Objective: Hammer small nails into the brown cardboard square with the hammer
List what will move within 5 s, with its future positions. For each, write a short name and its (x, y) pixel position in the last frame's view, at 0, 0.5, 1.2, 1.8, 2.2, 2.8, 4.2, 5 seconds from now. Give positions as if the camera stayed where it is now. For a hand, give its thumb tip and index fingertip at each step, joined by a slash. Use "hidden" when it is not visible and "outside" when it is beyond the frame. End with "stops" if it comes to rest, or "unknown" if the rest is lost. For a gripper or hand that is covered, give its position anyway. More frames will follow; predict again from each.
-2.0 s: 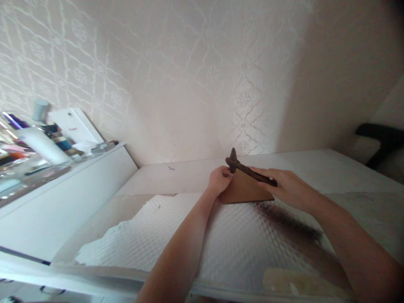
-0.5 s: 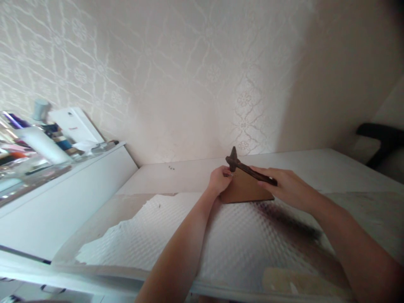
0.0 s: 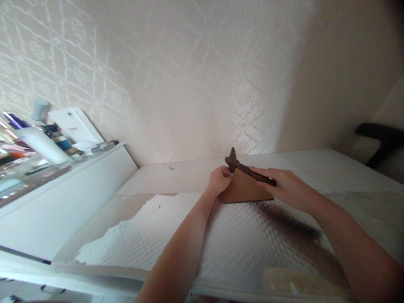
brown cardboard square: (245, 187) (245, 187) (245, 187) (245, 187) (245, 187) (245, 187) (244, 185) (244, 173)
left hand: (230, 178)/(233, 173) (229, 178)/(233, 173) (228, 179)/(233, 173) (227, 179)/(233, 173) (228, 179)/(233, 174) (228, 179)/(233, 174) (235, 196)/(220, 173) (261, 194)/(250, 179)
right hand: (261, 183)/(245, 167) (260, 184)/(245, 168) (260, 184)/(245, 168) (261, 184)/(245, 168) (261, 184)/(245, 168) (261, 184)/(246, 168) (261, 181)/(246, 166) (261, 176)/(254, 161)

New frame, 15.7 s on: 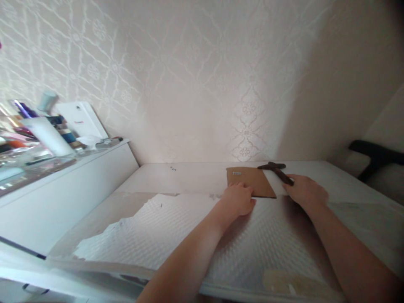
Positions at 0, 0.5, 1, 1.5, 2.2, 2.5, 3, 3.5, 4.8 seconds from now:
hammer with dark wooden handle: (285, 178) (285, 179) (292, 187) stops
brown cardboard square: (249, 181) (250, 182) (251, 182) (244, 185) (241, 189) stops
small silver nail: hidden hidden hidden hidden hidden (170, 168) (186, 155) (236, 172) (232, 178)
left hand: (256, 200)/(252, 193) (254, 196)/(249, 199) (249, 185)/(246, 188) (196, 163)/(198, 162) (172, 169)/(169, 168) (169, 167)/(168, 168) (190, 155)/(190, 155) (238, 166)/(238, 167) (233, 180)/(233, 174)
right hand: (285, 183)/(284, 176) (285, 183)/(284, 178) (259, 181)/(260, 170) (251, 186)/(248, 179) (251, 188)/(247, 181) (251, 187)/(247, 180) (250, 186)/(246, 180) (248, 189)/(242, 182) (246, 194)/(241, 185)

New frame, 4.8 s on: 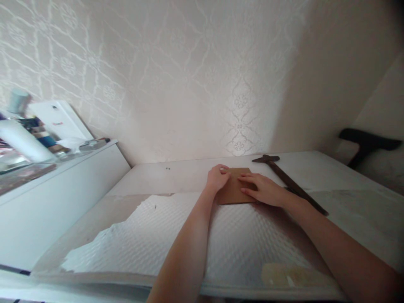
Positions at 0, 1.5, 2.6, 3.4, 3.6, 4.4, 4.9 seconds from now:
hammer with dark wooden handle: (288, 180) (253, 169) (250, 172) stops
small silver nail: (227, 173) (219, 170) (219, 170) (225, 174) stops
right hand: (242, 189)/(236, 180) (257, 178)/(244, 163) (255, 181)/(242, 166) stops

